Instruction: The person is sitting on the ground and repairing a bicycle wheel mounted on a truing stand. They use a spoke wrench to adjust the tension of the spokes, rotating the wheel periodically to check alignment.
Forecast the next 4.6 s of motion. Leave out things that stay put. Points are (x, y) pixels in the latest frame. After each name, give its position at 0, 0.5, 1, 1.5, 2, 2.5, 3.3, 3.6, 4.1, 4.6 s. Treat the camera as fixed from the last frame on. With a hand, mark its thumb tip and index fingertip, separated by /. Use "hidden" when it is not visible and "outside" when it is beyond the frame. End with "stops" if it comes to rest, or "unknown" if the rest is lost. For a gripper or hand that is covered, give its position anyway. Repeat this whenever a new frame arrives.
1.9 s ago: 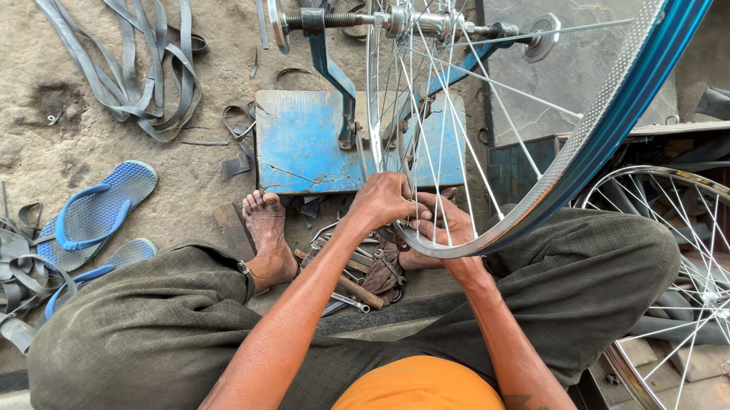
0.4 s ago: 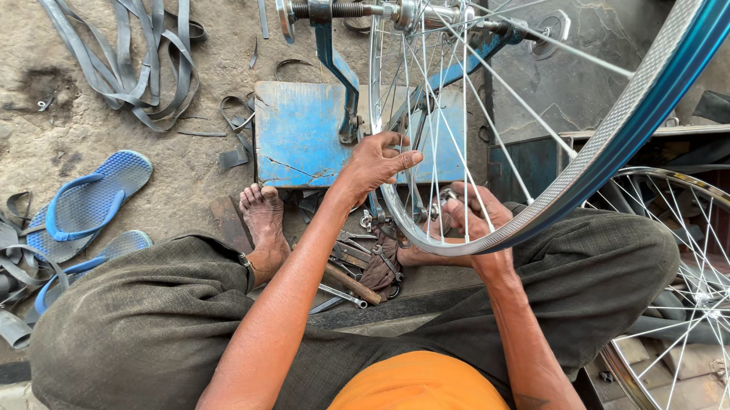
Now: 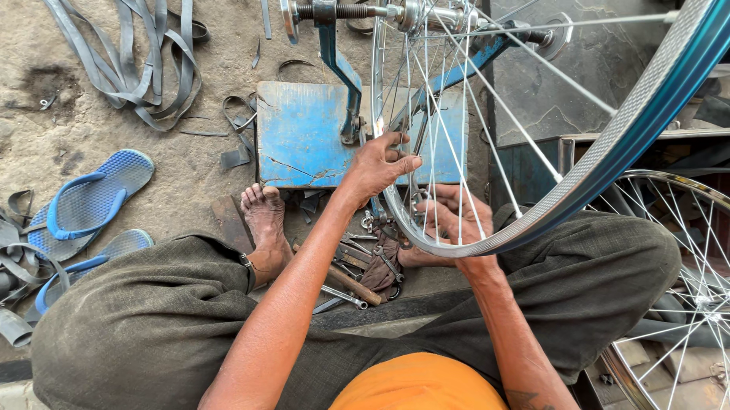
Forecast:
blue-rimmed bicycle wheel: (487, 68) (490, 72) (488, 71) (490, 72) (486, 72) (471, 70) (464, 63) (458, 64) (464, 65) (448, 66)
small round metal spoke wrench: (420, 202) (411, 207) (412, 212) (410, 213) (411, 215) (412, 217) (411, 206) (398, 198) (401, 200) hidden
left hand: (420, 163)/(406, 140) (416, 167)/(392, 152) (423, 194)/(418, 198) (421, 213)/(418, 201) (420, 200)/(396, 199) (422, 203)/(404, 209) (410, 221)/(413, 207) (405, 213)/(399, 192) (412, 212)/(395, 196) (414, 206)/(384, 193)
right hand: (430, 206)/(428, 190) (415, 209)/(418, 193) (425, 213)/(424, 201) (431, 217)/(429, 201) (425, 217)/(418, 202) (426, 211)/(415, 207) (459, 208)/(447, 192) (453, 212)/(448, 195) (438, 208)/(435, 193) (432, 229)/(434, 219)

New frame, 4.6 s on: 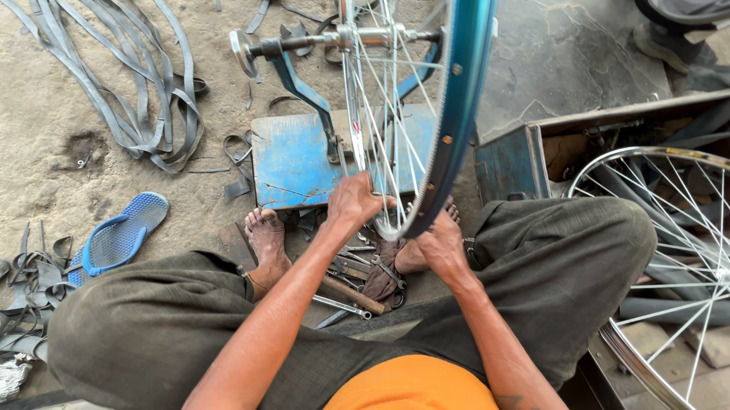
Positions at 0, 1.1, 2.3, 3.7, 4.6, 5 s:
blue-rimmed bicycle wheel: (405, 74) (395, 74) (422, 70) (426, 70) (420, 68) (418, 72)
small round metal spoke wrench: hidden (386, 219) (379, 199) (384, 209) (384, 218) (386, 226)
left hand: (396, 207)/(367, 198) (384, 169)/(381, 169) (371, 162)/(385, 164) (391, 204)/(384, 206) (390, 203)/(389, 203) (402, 206)/(401, 199)
right hand: (412, 225)/(416, 217) (392, 221)/(395, 211) (390, 199)/(391, 192) (387, 211)/(387, 197) (397, 213)/(391, 210) (403, 209)/(391, 220)

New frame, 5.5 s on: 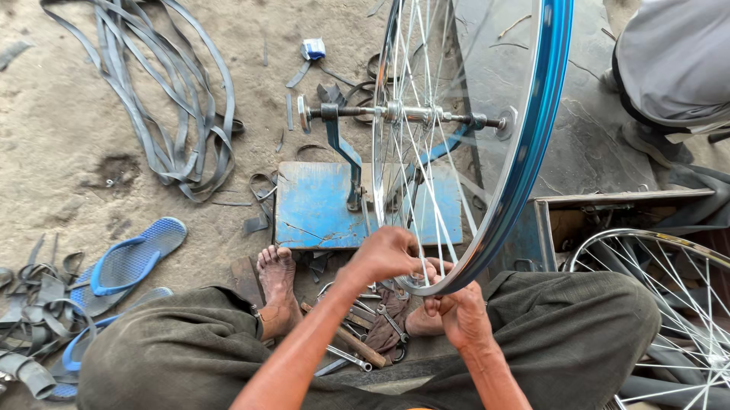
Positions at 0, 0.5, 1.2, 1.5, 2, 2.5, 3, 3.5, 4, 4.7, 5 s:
blue-rimmed bicycle wheel: (447, 129) (450, 130) (443, 120) (446, 120) (445, 117) (439, 122) (429, 134) (446, 125) (452, 135) (458, 136) (463, 139)
small round metal spoke wrench: (419, 274) (410, 273) (414, 268) (419, 271) (416, 266) (415, 270) (413, 264) (411, 258) stops
left hand: (423, 267)/(413, 261) (415, 260)/(398, 258) (405, 269)/(417, 253) (414, 271)/(430, 255) (409, 267)/(427, 251) (409, 268)/(425, 259) (413, 276)/(416, 265) (421, 275)/(410, 257) (418, 265)/(410, 242) (422, 257)/(407, 229) (408, 200)/(405, 190)
right hand: (440, 278)/(428, 262) (420, 267)/(415, 258) (433, 264)/(416, 266) (435, 267)/(423, 266) (428, 264)/(421, 264) (426, 268)/(421, 264) (422, 277)/(416, 264) (419, 275)/(422, 262) (420, 263)/(422, 245) (416, 263)/(414, 241) (413, 265)/(420, 251)

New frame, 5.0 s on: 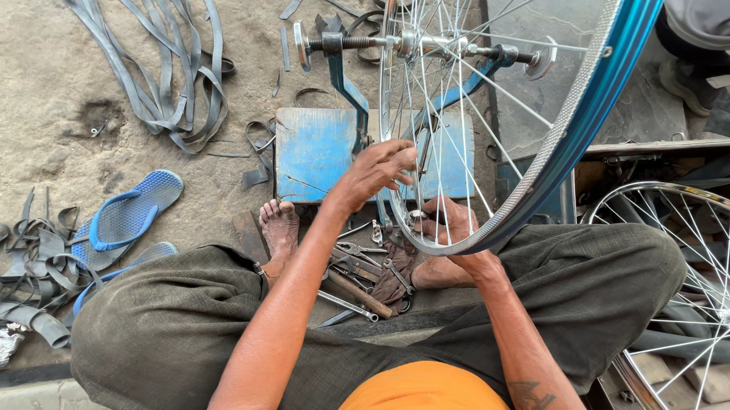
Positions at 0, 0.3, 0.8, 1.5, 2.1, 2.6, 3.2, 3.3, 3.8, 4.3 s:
blue-rimmed bicycle wheel: (479, 85) (478, 84) (485, 81) (483, 82) (482, 83) (479, 82) (475, 81) (475, 81) (458, 79) (473, 77)
small round metal spoke wrench: (416, 216) (420, 227) (464, 215) (479, 219) (469, 218) (471, 215) (489, 219) (494, 218) hidden hidden
left hand: (416, 156)/(411, 145) (448, 188)/(422, 156) (430, 182)/(416, 156) (455, 183)/(435, 182) (421, 164)/(389, 182) (362, 125)/(364, 143) (370, 108)/(373, 126) (365, 114)/(369, 130) (376, 190)/(378, 215) (376, 188)/(377, 214)
right hand: (418, 227)/(426, 212) (428, 242)/(426, 229) (477, 225)/(474, 216) (504, 228)/(487, 219) (487, 217)/(475, 216) (487, 215)/(479, 216) (509, 210)/(492, 212) (515, 209)/(503, 209) (658, 131)/(608, 141) (473, 241)/(467, 222)

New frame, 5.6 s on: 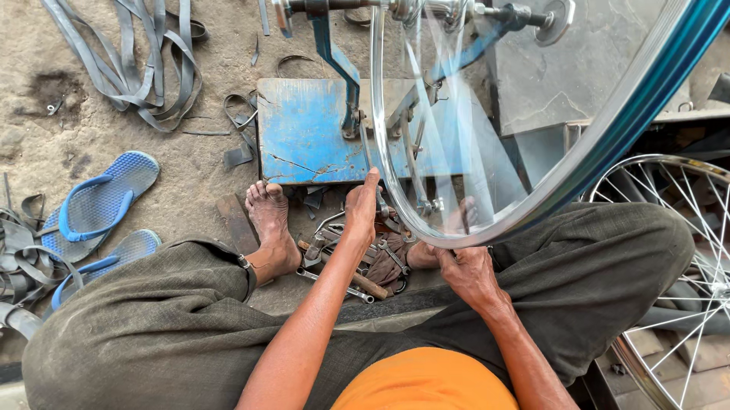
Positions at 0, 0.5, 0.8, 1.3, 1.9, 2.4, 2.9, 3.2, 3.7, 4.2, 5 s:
blue-rimmed bicycle wheel: (485, 65) (478, 66) (477, 63) (478, 64) (483, 62) (484, 61) (482, 56) (479, 57) (474, 63) stops
left hand: (374, 170)/(382, 191) (371, 173)/(379, 193) (371, 173)/(380, 193) (370, 173)/(379, 194) (369, 174)/(378, 192) (364, 171)/(375, 195) (390, 223)/(393, 225) (395, 218)/(395, 222) stops
right hand: (437, 246)/(432, 238) (439, 247)/(433, 233) (441, 246)/(431, 240) (440, 245)/(431, 235) (439, 243)/(431, 230) (434, 245)/(427, 236) (443, 233)/(439, 222) (496, 215)/(485, 211) (606, 204)/(577, 186) (647, 199)/(607, 159) (621, 168)/(608, 126)

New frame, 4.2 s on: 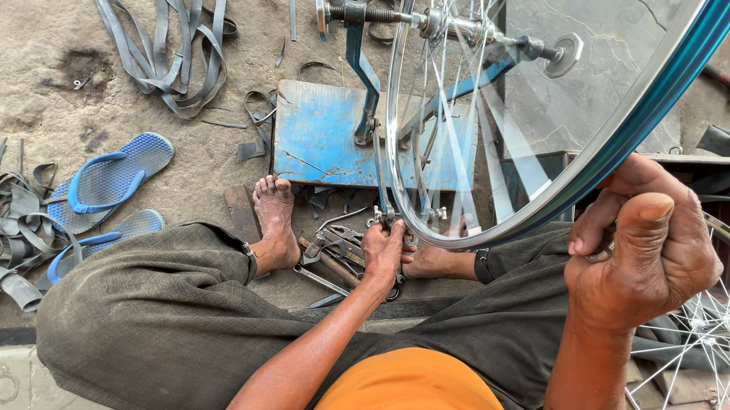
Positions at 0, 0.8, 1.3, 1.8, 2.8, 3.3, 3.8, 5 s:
right hand: (648, 199)/(614, 168) (627, 171)/(618, 138) (615, 170)/(599, 134) (436, 259)/(433, 245) (435, 244)/(442, 217) (433, 246)/(439, 220) (428, 246)/(437, 213) (429, 245)/(437, 213)

